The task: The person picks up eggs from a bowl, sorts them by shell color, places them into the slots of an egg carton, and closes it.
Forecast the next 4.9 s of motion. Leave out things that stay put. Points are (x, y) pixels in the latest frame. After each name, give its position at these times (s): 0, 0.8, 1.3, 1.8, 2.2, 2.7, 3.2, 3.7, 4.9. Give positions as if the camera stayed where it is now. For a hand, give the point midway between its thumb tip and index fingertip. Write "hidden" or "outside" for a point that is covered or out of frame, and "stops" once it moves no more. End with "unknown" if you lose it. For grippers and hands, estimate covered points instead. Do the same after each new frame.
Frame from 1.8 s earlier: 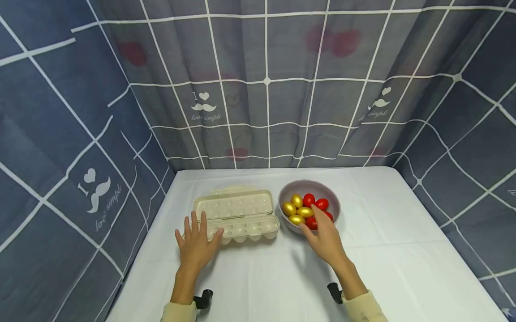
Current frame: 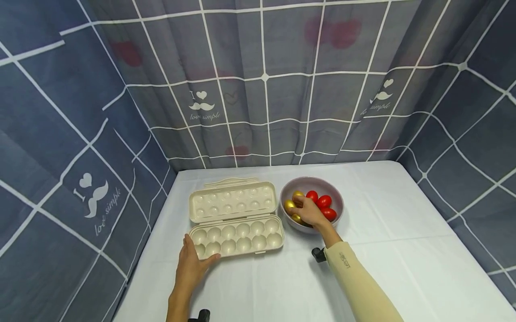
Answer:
gold egg: (290, 207) (291, 208) (291, 202) (288, 199) (256, 210) (231, 224) (227, 229) stops
right hand: (289, 204) (289, 210) (291, 204) (285, 202) (254, 214) (226, 227) (224, 232) (225, 231) (256, 208)

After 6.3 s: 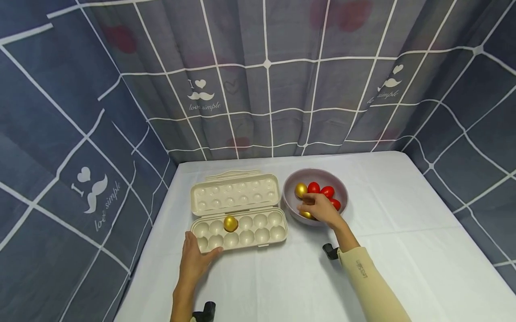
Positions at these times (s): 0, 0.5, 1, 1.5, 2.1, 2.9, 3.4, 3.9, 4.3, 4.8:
gold egg: (306, 214) (300, 209) (299, 208) (300, 206) (288, 198) (245, 222) stops
right hand: (299, 203) (296, 211) (295, 209) (296, 205) (285, 199) (240, 223) (239, 220) (241, 219) (242, 220) (254, 211)

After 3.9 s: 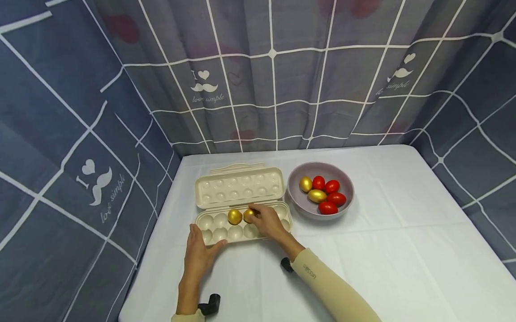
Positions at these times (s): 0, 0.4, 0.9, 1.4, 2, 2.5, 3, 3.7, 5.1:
gold egg: (317, 195) (317, 195) (317, 195) (317, 195) (316, 195) (312, 195) (301, 196) (300, 197) (301, 186)
right hand: (245, 213) (246, 214) (258, 206) (304, 191) (318, 191) (315, 191) (301, 197) (298, 198) (298, 187)

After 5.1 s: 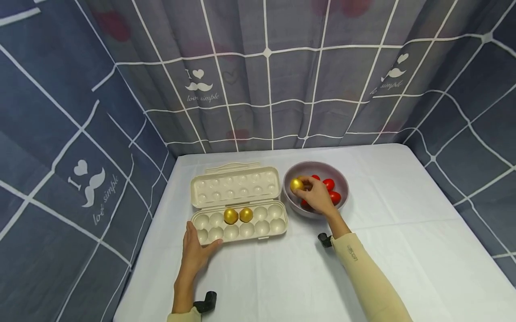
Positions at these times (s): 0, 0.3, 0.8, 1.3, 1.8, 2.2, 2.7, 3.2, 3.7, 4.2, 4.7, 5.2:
gold egg: (297, 185) (295, 185) (280, 189) (261, 202) (259, 212) stops
right hand: (294, 186) (294, 187) (277, 190) (258, 205) (256, 215) (257, 215) (257, 215) (260, 209) (276, 193) (300, 183) (302, 180) (298, 182)

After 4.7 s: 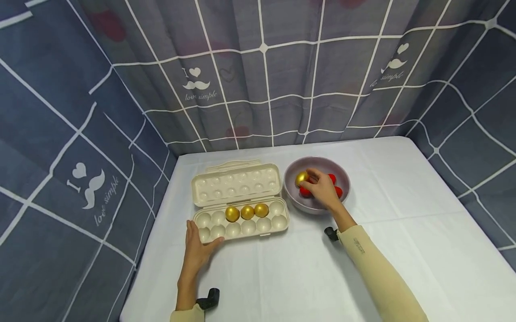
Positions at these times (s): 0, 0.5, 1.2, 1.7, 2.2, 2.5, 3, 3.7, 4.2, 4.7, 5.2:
gold egg: (302, 178) (299, 180) (294, 187) (294, 185) (294, 179) (291, 178) (272, 193) (272, 205) stops
right hand: (302, 177) (298, 178) (292, 188) (292, 186) (292, 180) (290, 179) (269, 195) (269, 206) stops

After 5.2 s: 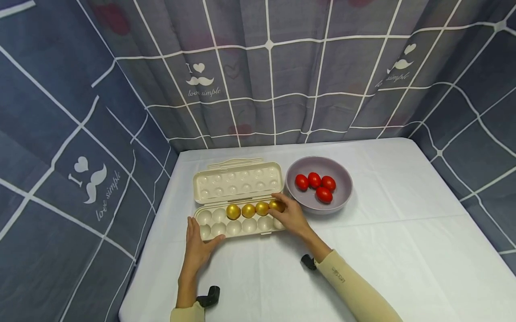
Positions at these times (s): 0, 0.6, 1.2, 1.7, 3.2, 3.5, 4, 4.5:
right hand: (268, 205) (289, 193) (308, 184) (302, 179) (294, 193) (296, 190) (297, 186) (298, 184)

